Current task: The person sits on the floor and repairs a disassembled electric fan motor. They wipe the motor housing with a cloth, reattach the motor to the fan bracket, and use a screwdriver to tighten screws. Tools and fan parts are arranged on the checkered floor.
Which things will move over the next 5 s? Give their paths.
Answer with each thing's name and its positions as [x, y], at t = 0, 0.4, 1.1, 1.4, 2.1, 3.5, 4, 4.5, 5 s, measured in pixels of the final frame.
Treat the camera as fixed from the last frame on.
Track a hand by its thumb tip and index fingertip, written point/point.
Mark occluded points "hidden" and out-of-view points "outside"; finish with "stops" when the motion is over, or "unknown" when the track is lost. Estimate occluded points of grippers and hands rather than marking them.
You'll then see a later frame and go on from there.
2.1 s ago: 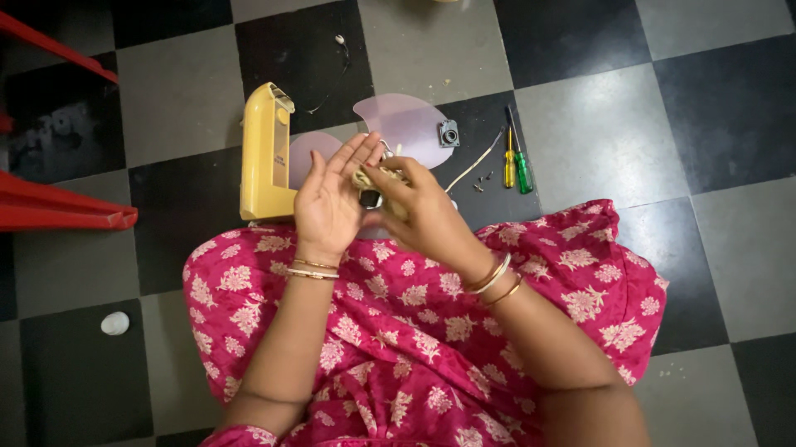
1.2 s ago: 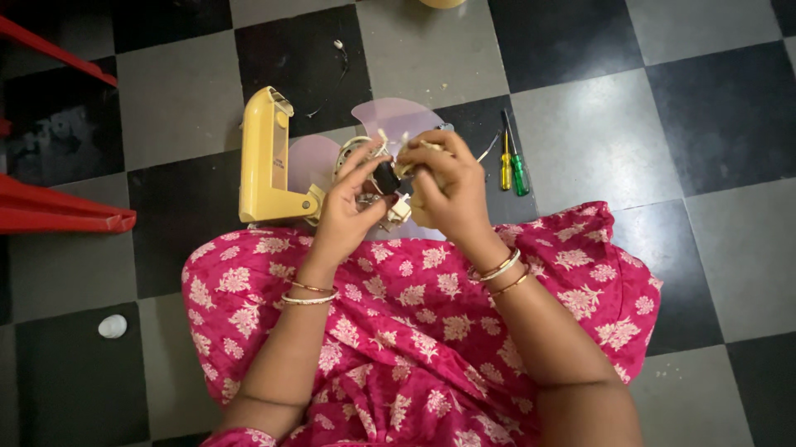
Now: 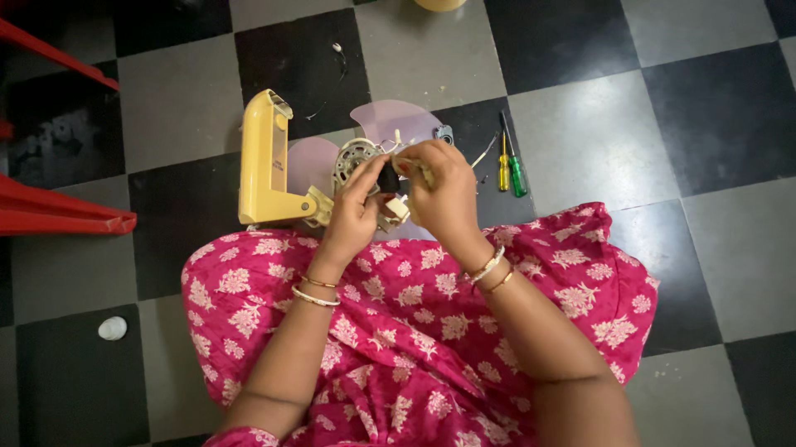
yellow cleaning cloth: [420, 174] [415, 179] [470, 185] [479, 173] [468, 171] [409, 187] [399, 200] [403, 167] [466, 164]
small black capacitor: [388, 178] [390, 179] [384, 185] [385, 180] [375, 166] [386, 176] stops
left hand: [377, 193]/[389, 150] [384, 191]/[391, 149] [391, 194]/[392, 159] [396, 189]/[387, 153] [382, 179]/[376, 154] [384, 187]/[384, 161] [378, 187]/[380, 160] [382, 189]/[386, 160] [380, 199]/[389, 169]
right hand: [401, 170]/[398, 163] [404, 171]/[401, 168] [396, 204]/[388, 191] [397, 183]/[392, 164] [408, 177]/[397, 168] [403, 171]/[397, 161] [403, 187]/[394, 180] [410, 176]/[395, 162] [395, 190]/[378, 183]

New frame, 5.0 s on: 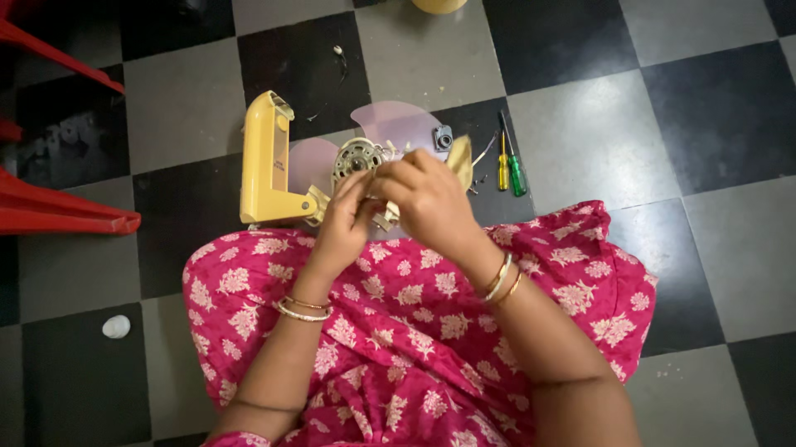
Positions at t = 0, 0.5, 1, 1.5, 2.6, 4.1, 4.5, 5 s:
yellow cleaning cloth: [459, 164] [461, 173] [476, 176] [403, 232] [418, 234] [610, 184] [563, 162] [563, 162]
small black capacitor: [379, 180] [376, 178] [348, 169] [350, 171] hidden [415, 192] stops
left hand: [376, 200]/[385, 171] [374, 188]/[373, 155] [348, 177]/[322, 139] [353, 180]/[343, 150] [322, 225]/[324, 198] [433, 297]/[431, 287] [443, 296]/[437, 284] [368, 251]/[364, 253]
right hand: [389, 190]/[372, 183] [399, 177]/[380, 156] [398, 169]/[391, 154] [389, 192]/[387, 178] [355, 225]/[331, 197] [538, 149]/[556, 126] [474, 154]/[465, 118] [446, 145]/[431, 108]

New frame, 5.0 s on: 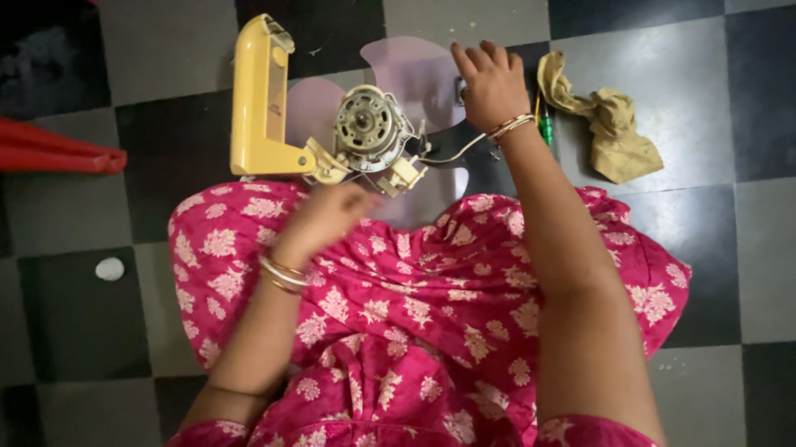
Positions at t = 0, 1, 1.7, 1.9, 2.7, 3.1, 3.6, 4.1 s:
cream plastic gearbox: [399, 176] [390, 142] [339, 118] [329, 116] [303, 81] [313, 88] [321, 94] [315, 96]
left hand: [371, 206]/[366, 208] [363, 179]/[372, 162] [333, 163]/[343, 148] [332, 157]/[337, 147] [293, 115]/[286, 101] [286, 112]/[305, 104] [305, 114]/[315, 111] [306, 124]/[303, 107]
right hand: [467, 92]/[455, 46] [424, 161]/[417, 142] [357, 109]/[364, 108] [344, 108]/[352, 107] [346, 76]/[330, 35] [333, 87]/[320, 45] [372, 72]/[358, 50] [347, 90]/[337, 69]

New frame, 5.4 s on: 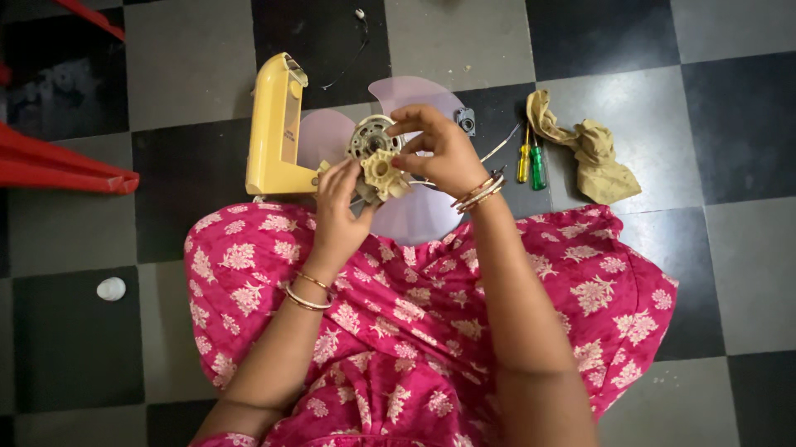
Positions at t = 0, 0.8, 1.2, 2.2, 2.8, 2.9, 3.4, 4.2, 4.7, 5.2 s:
cream plastic gearbox: [381, 175] [398, 180] [383, 172] [371, 140] [364, 140] [369, 137] [365, 138] [369, 126] [365, 120] [366, 117]
yellow fan stand: [275, 130] [275, 130] [275, 130] [275, 130] [281, 123] [281, 118] [291, 94] [355, 35] [354, 42] [354, 42]
round metal fan motor: [374, 139] [374, 139] [374, 139] [374, 139] [391, 171] [395, 172] [397, 179] [383, 149] stops
left hand: [376, 202]/[358, 158] [379, 207]/[381, 163] [370, 195]/[363, 162] [360, 159]/[346, 136] [343, 157]/[343, 129] [340, 156]/[347, 123] [336, 136]/[353, 117] [365, 146]/[355, 125] [354, 141]/[350, 120] [357, 137]/[354, 118]
right hand: [396, 160]/[392, 115] [418, 171]/[408, 155] [400, 149]/[395, 141] [393, 136]/[403, 130] [381, 145]/[387, 119] [392, 151]/[397, 113] [375, 164]/[363, 111] [367, 148]/[390, 105] [404, 141]/[397, 104] [401, 145]/[388, 101]

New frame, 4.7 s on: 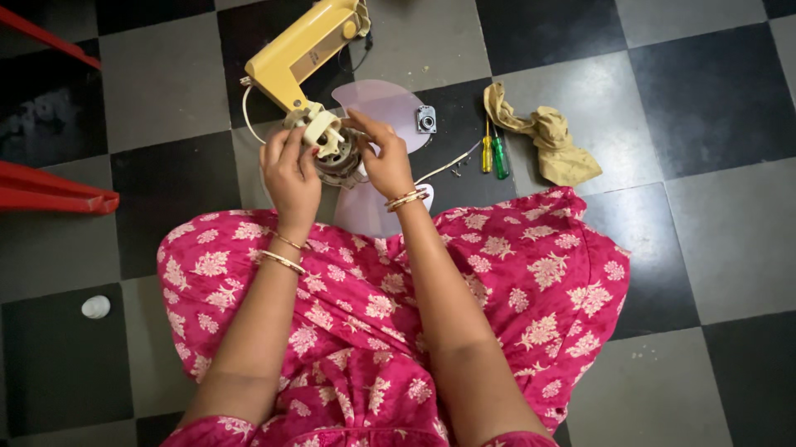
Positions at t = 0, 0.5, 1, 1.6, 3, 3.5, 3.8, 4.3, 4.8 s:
cream plastic gearbox: [320, 129] [320, 126] [320, 134] [319, 135] [335, 143] [343, 137] [347, 137] [348, 139] [342, 141]
left hand: [311, 149]/[304, 129] [312, 145]/[307, 127] [313, 157]/[308, 134] [320, 154]/[309, 139] [330, 156]/[339, 124] [341, 154]/[345, 120] [343, 153]/[346, 118] [344, 155]/[346, 121] [336, 158]/[343, 124]
right hand: [362, 147]/[350, 112] [358, 150]/[339, 109] [355, 150]/[330, 115] [365, 143]/[332, 109] [523, 108]/[520, 93] [496, 163]/[494, 159] [489, 166]/[480, 166] [488, 159]/[484, 155] [360, 150]/[356, 137]

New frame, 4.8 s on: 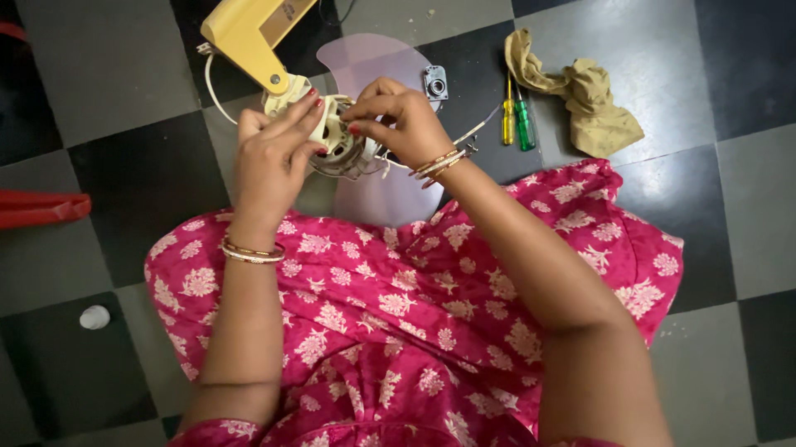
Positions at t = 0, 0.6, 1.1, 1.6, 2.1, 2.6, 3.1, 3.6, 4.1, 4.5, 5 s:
cream plastic gearbox: [327, 124] [313, 124] [282, 117] [306, 110] [305, 109] [304, 108] [303, 108] [311, 112] [323, 110] [324, 113] [320, 118]
left hand: [324, 145]/[326, 104] [282, 137]/[307, 90] [308, 164]/[307, 158] [298, 160]/[302, 137] [300, 154]/[302, 135] [297, 145]/[304, 133] [292, 148]/[294, 134] [292, 140]/[289, 139] [309, 139]/[306, 140] [306, 138]/[300, 149] [304, 142]/[298, 150]
right hand: [350, 132]/[344, 117] [346, 124]/[337, 108] [290, 141]/[279, 134] [310, 141]/[297, 125] [294, 127]/[300, 120] [293, 134]/[295, 120] [307, 145]/[301, 137] [417, 98]/[406, 66] [499, 119]/[503, 96] [486, 129]/[482, 126] [472, 121]/[478, 118]

